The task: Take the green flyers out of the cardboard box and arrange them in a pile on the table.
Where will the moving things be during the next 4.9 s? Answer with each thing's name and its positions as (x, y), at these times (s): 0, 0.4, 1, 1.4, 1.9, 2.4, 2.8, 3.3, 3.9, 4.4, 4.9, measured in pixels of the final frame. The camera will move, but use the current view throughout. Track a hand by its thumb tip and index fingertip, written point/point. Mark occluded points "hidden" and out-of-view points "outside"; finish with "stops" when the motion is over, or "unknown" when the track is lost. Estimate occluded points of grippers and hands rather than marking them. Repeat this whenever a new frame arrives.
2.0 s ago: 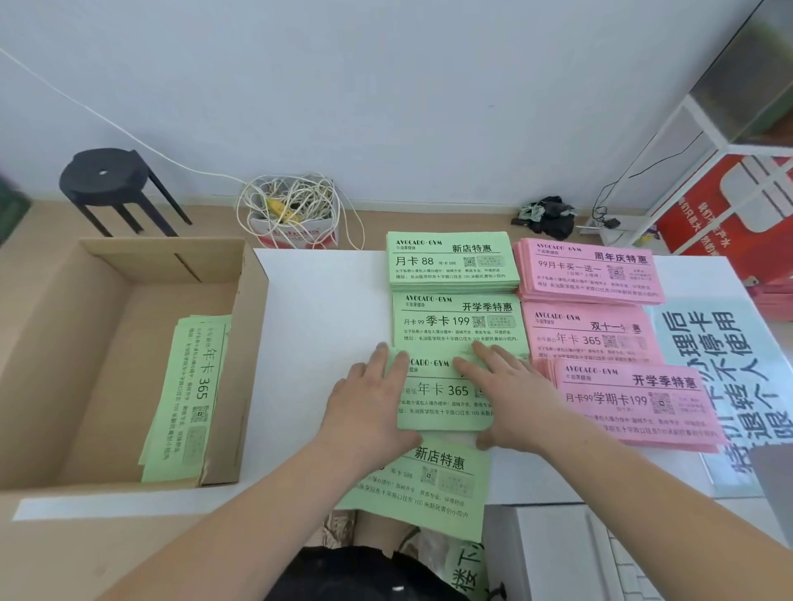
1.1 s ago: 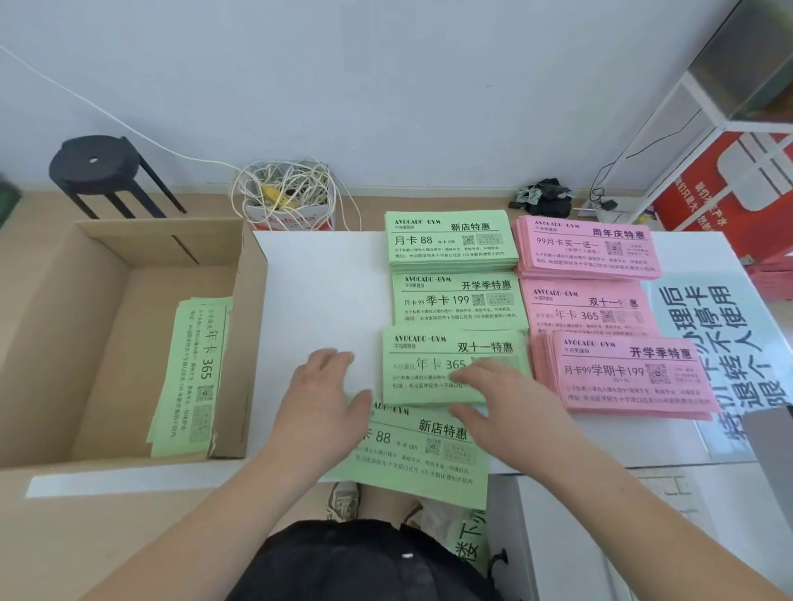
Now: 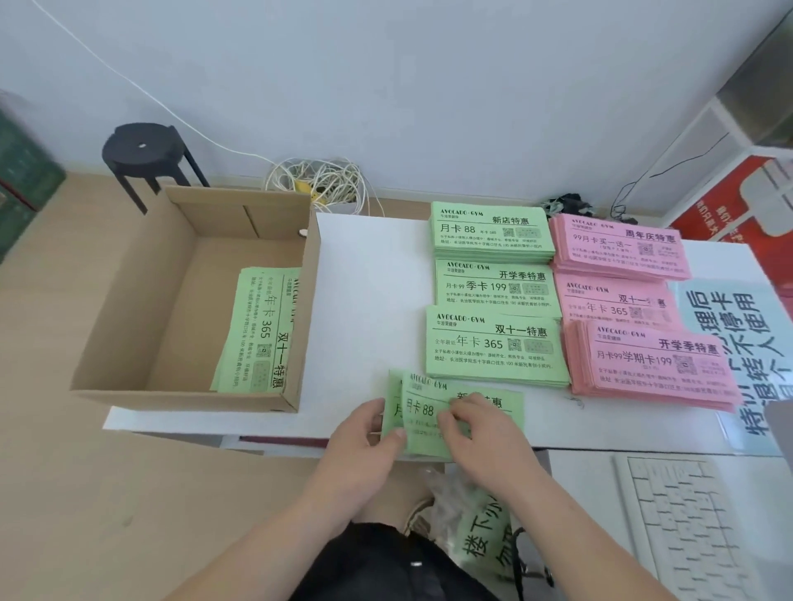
bunch of green 88 flyers: (456, 419) (449, 416) (456, 395) (479, 332) (505, 220) (493, 219) stops
left hand: (402, 425)/(405, 401) (398, 409)/(407, 392) (386, 395)/(401, 392) (416, 328)/(424, 313) (456, 216)/(457, 215) (459, 223)/(435, 195) (465, 244)/(452, 201) (456, 246)/(444, 204) (454, 239)/(442, 205) (461, 377)/(465, 283) (457, 376)/(458, 290)
right hand: (440, 409)/(439, 426) (441, 420)/(433, 409) (514, 412)/(509, 395) (549, 346)/(544, 333) (559, 215)/(556, 204) (540, 215)/(554, 204) (497, 253)/(483, 186) (491, 254)/(485, 180) (485, 250)/(480, 179) (479, 375)/(467, 288) (482, 374)/(472, 303)

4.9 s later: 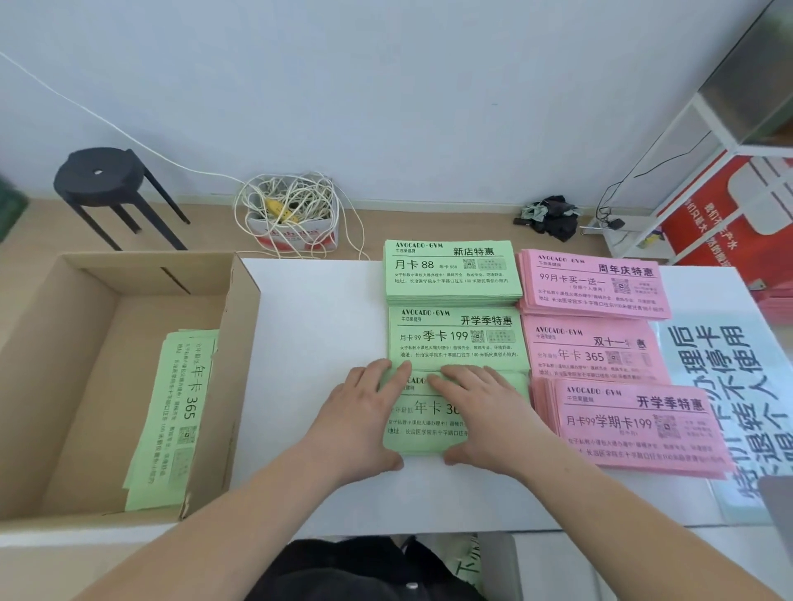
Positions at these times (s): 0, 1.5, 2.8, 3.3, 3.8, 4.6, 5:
bunch of green 365 flyers: (176, 418) (227, 412) (204, 425) (241, 341) (400, 476) (372, 478) (375, 477)
left hand: (409, 457)/(407, 355) (110, 381)/(136, 359) (55, 368)/(58, 368) (30, 313)/(34, 296) (307, 493)/(316, 476) (350, 593)/(366, 532) (303, 504)/(286, 484)
right hand: (437, 453)/(426, 367) (184, 343)/(189, 301) (136, 392)/(140, 367) (199, 331)/(174, 304) (419, 470)/(432, 437) (365, 503)/(360, 548) (333, 527)/(358, 549)

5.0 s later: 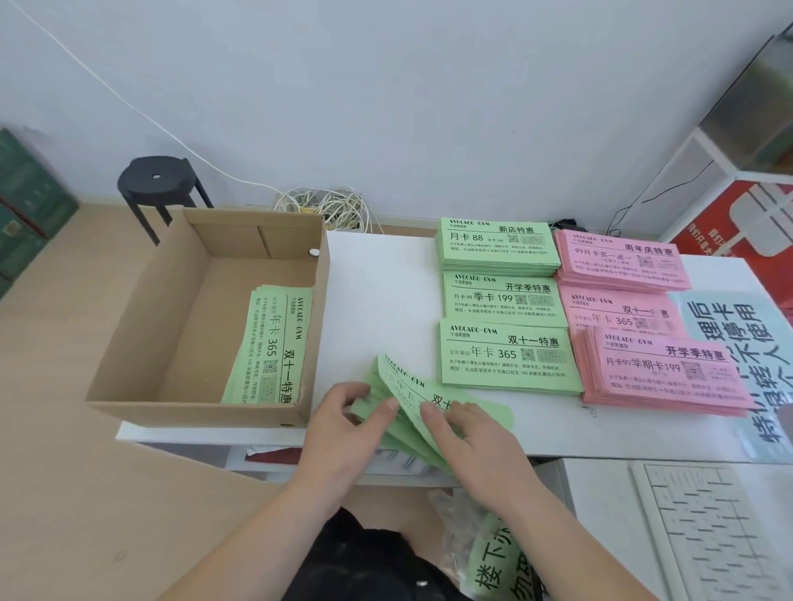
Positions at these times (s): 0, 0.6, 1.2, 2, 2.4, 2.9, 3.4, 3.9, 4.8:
bunch of green 365 flyers: (431, 415) (434, 417) (439, 411) (441, 420) (449, 421) (466, 400) (471, 403) (489, 376) (497, 352)
left hand: (395, 397)/(375, 387) (381, 430)/(386, 414) (443, 460)/(448, 409) (403, 375)/(412, 382) (394, 400)/(409, 390) (393, 393)/(402, 371) (398, 396)/(427, 376) (422, 360)/(445, 337) (471, 385)/(455, 320)
right hand: (428, 403)/(436, 443) (460, 412)/(470, 443) (447, 395)/(446, 439) (423, 440)/(436, 406) (495, 442)/(530, 394) (528, 412)/(532, 395) (527, 418)/(520, 377) (552, 382)/(551, 334) (507, 392)/(497, 307)

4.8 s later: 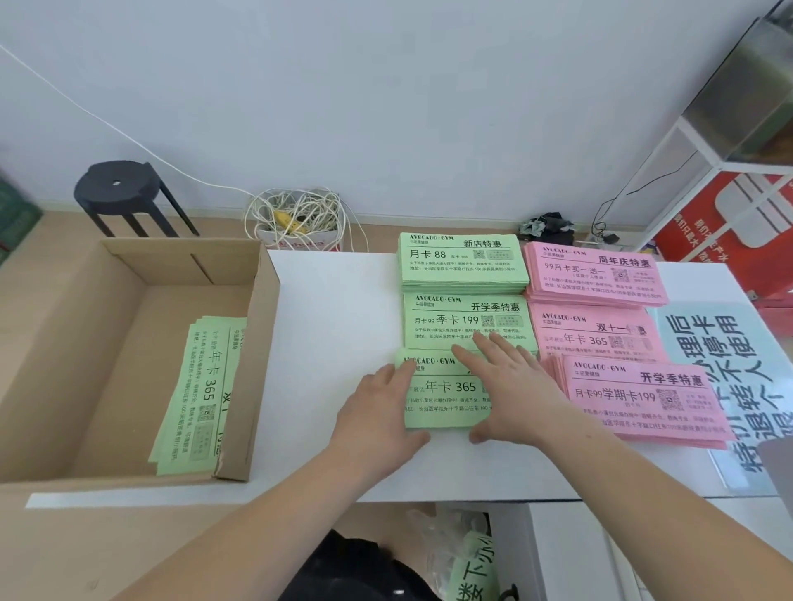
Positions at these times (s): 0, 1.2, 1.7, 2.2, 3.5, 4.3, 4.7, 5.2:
bunch of green 365 flyers: (202, 395) (202, 395) (212, 395) (220, 403) (141, 311) (389, 474) (390, 465) (380, 473)
cardboard box: (143, 363) (143, 363) (143, 363) (148, 369) (186, 317) stops
left hand: (427, 427)/(410, 353) (346, 374)/(349, 354) (190, 342)/(213, 312) (206, 366)/(216, 335) (77, 272)/(108, 246) (337, 468)/(338, 445) (345, 502)/(332, 431) (313, 492)/(315, 452)
right hand: (466, 433)/(456, 336) (370, 355)/(370, 330) (217, 309)/(239, 272) (220, 308)/(241, 276) (201, 345)/(197, 326) (408, 466)/(414, 431) (378, 483)/(387, 466) (375, 472)/(404, 510)

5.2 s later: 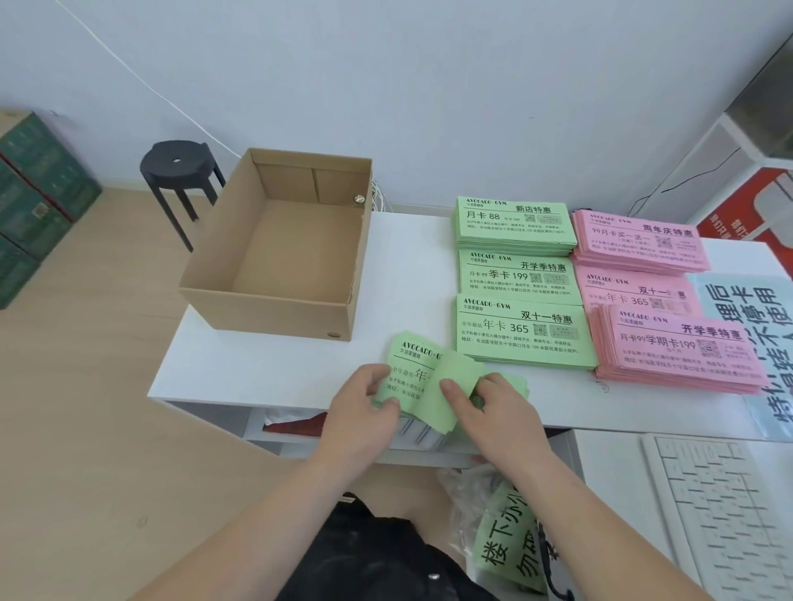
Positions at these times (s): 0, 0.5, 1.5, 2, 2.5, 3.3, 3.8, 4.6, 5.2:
bunch of green 365 flyers: (446, 387) (448, 382) (467, 382) (470, 384) (468, 384) (469, 386) (470, 382) (484, 372) (521, 320)
left hand: (390, 396)/(391, 366) (429, 431)/(443, 410) (456, 397)/(431, 368) (447, 389)/(441, 379) (436, 396)/(427, 411) (446, 367)/(432, 371) (409, 357)/(423, 344) (434, 370)/(437, 351) (482, 317)/(479, 290)
right hand: (447, 379)/(469, 414) (462, 382)/(477, 416) (459, 373)/(475, 412) (457, 374)/(472, 413) (454, 375)/(483, 415) (465, 367)/(471, 416) (518, 408)/(542, 372) (542, 399)/(541, 381) (583, 322)/(584, 301)

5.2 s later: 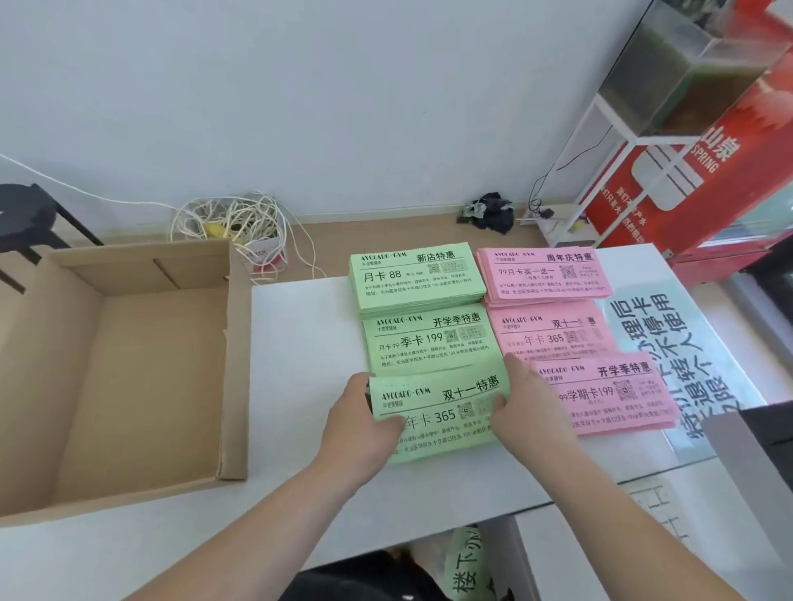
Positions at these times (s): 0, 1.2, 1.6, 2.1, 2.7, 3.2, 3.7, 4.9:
stack of green 199 flyers: (431, 338) (431, 338) (430, 339) (434, 338) (386, 337) (336, 384) (393, 456) (442, 438)
stack of green 365 flyers: (442, 424) (442, 424) (442, 424) (443, 413) (441, 412) (434, 379) (426, 355) (435, 355)
left hand: (396, 418)/(387, 385) (379, 359)/(357, 346) (387, 352)/(365, 344) (385, 342)/(388, 341) (326, 343)/(330, 344) (255, 406)/(271, 395) (328, 458)/(341, 451) (393, 404)/(364, 363)
right hand: (504, 400)/(501, 371) (418, 393)/(423, 346) (439, 354)/(426, 319) (414, 383)/(421, 326) (431, 459)/(413, 369) (419, 423)/(407, 357) (463, 359)/(432, 328) (475, 387)/(493, 323)

